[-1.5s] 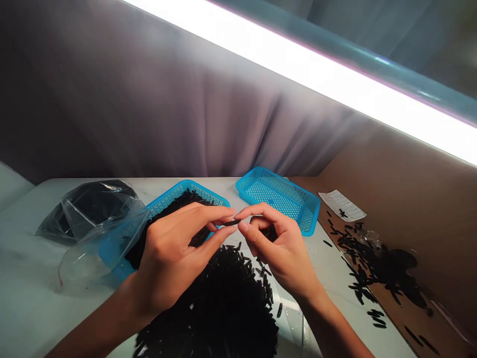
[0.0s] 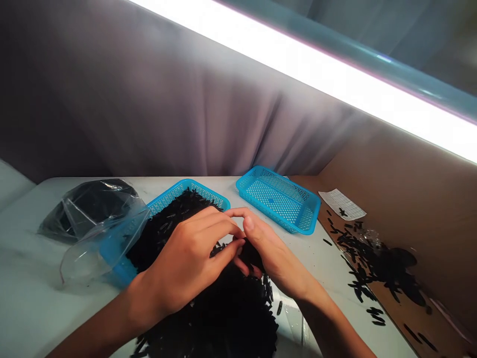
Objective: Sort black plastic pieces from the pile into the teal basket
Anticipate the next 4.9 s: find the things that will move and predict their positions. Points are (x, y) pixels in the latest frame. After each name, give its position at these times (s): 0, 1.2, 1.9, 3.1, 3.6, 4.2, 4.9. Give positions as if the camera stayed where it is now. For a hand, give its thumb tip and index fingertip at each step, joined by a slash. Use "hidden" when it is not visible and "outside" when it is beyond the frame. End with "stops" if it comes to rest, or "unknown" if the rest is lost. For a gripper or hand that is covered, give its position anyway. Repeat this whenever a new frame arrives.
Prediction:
handful of black plastic pieces: (251, 255) (280, 233) (255, 252) (288, 234) (251, 257) (267, 235) (284, 235)
left hand: (237, 234)/(244, 240) (227, 222)/(233, 225) (249, 254)/(253, 256) (208, 202)/(213, 196) (247, 245)/(252, 249) (231, 219)/(238, 217) (223, 210)/(227, 211)
right hand: (240, 212)/(219, 220) (243, 223)/(244, 220) (245, 208)/(230, 225) (252, 216)/(250, 219) (250, 213)/(222, 225) (232, 228)/(237, 225) (246, 218)/(245, 218)

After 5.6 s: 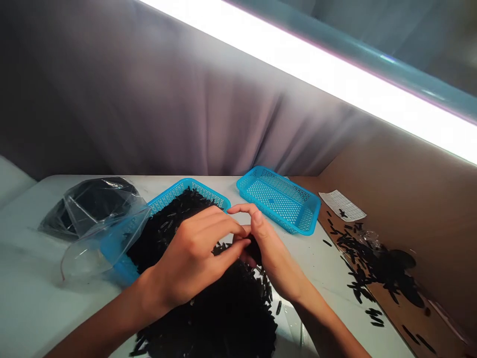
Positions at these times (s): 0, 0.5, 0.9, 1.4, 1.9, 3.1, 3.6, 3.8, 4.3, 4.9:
handful of black plastic pieces: (253, 250) (278, 233) (259, 243) (256, 245) (262, 228) (262, 241) (273, 235) (272, 227) (277, 227) (277, 232)
small black plastic piece: hidden hidden hidden hidden hidden hidden (242, 227) (239, 217) stops
left hand: (242, 232)/(247, 239) (233, 220)/(232, 221) (254, 251)/(253, 241) (254, 250)/(254, 255) (234, 212)/(234, 201) (252, 254)/(256, 244) (241, 227)/(249, 223) (235, 220)/(237, 208) (234, 219)/(232, 210) (238, 222)/(233, 212)
right hand: (251, 207)/(228, 214) (243, 218)/(242, 218) (266, 191)/(236, 208) (256, 196)/(234, 216) (235, 210)/(237, 218) (260, 204)/(264, 211) (267, 194)/(268, 203) (241, 215)/(242, 215) stops

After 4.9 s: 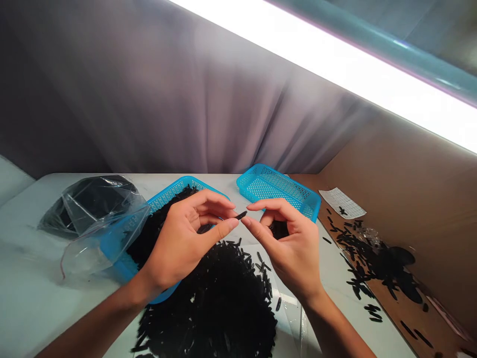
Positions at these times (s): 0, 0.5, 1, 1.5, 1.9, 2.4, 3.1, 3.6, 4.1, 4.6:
handful of black plastic pieces: (279, 230) (276, 240) (275, 241) (284, 241) (289, 249) (284, 242) (276, 244) stops
small black plastic piece: (241, 215) (239, 216) (239, 219) (243, 219) (240, 216) (241, 218) (240, 224) (240, 226) (237, 222) (240, 226)
left hand: (239, 219)/(234, 209) (237, 220)/(230, 213) (234, 221)/(227, 222) (238, 222)/(220, 222) (235, 219)/(216, 217) (236, 223)/(217, 221) (232, 229)/(230, 230) (234, 229)/(220, 229) (232, 226)/(216, 224) (234, 231)/(221, 237)
right hand: (243, 215)/(245, 210) (246, 221)/(237, 216) (248, 220)/(242, 218) (251, 223)/(248, 225) (251, 223)/(249, 224) (250, 221)/(246, 224) (250, 227)/(244, 231) (252, 229)/(247, 232) (247, 226)/(242, 229) (248, 228)/(243, 231)

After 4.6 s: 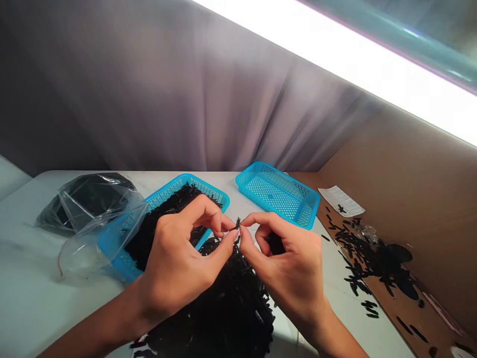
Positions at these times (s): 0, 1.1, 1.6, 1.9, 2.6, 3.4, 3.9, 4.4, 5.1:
handful of black plastic pieces: (274, 243) (261, 232) (277, 220) (281, 229) (278, 231) (289, 237) (291, 240) (329, 214) (298, 238)
small black plastic piece: hidden hidden (241, 212) (245, 216) (241, 215) (243, 222) (244, 227) (357, 161) hidden
small black plastic piece: hidden hidden (240, 222) (241, 227) (237, 222) (239, 231) (239, 236) (238, 221) (245, 222)
left hand: (232, 229)/(218, 235) (250, 246)/(251, 255) (237, 215)/(236, 217) (239, 211)/(240, 221) (237, 212)/(236, 210) (235, 219)/(237, 220) (234, 223)/(238, 223) (236, 212)/(237, 209) (239, 221)/(240, 217)
right hand: (246, 226)/(241, 229) (256, 198)/(261, 205) (246, 211)/(243, 206) (244, 216)/(245, 217) (243, 219)/(242, 217) (247, 225)/(252, 228) (247, 230)/(252, 231) (342, 174)/(343, 187) (251, 227)/(249, 223)

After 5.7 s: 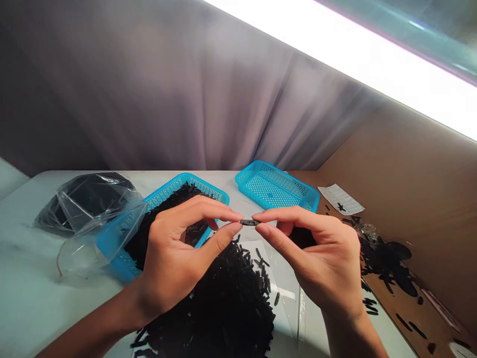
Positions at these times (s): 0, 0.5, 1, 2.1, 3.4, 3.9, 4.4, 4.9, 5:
handful of black plastic pieces: (301, 237) (294, 237) (288, 231) (265, 237) (276, 230) (276, 221) (278, 227) (284, 229) (283, 229)
left hand: (235, 221)/(242, 224) (238, 223)/(243, 220) (227, 205)/(229, 214) (248, 237)/(254, 243) (241, 226)/(230, 214) (242, 218)/(237, 215) (239, 213)/(233, 211) stops
right hand: (257, 221)/(253, 221) (252, 222)/(247, 223) (252, 213)/(248, 224) (261, 193)/(264, 199) (244, 214)/(240, 210) (241, 217)/(251, 219) (237, 216)/(239, 217) (243, 215)/(243, 215) (241, 217)/(241, 215)

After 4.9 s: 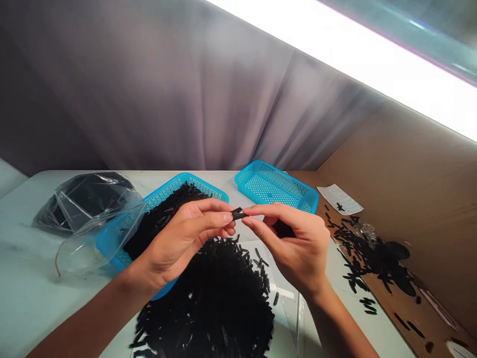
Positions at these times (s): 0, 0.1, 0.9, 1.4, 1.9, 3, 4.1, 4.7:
handful of black plastic pieces: (283, 229) (282, 229) (273, 235) (283, 231) (290, 227) (277, 233) (288, 226) (245, 245)
small cluster of black plastic pieces: (238, 214) (238, 215) (238, 215) (242, 215) (247, 219) (242, 231) (225, 197) hidden
left hand: (236, 214)/(234, 213) (236, 215)/(234, 212) (238, 214)/(235, 213) (239, 213)/(233, 208) (239, 223)/(235, 216) (243, 235)/(251, 223) (216, 195)/(218, 192) (238, 241)/(248, 246)
right hand: (242, 215)/(242, 215) (241, 217)/(241, 215) (239, 221)/(237, 221) (247, 224)/(250, 226) (248, 223)/(252, 226) (236, 237)/(243, 238) (251, 212)/(249, 214) (236, 223)/(244, 230)

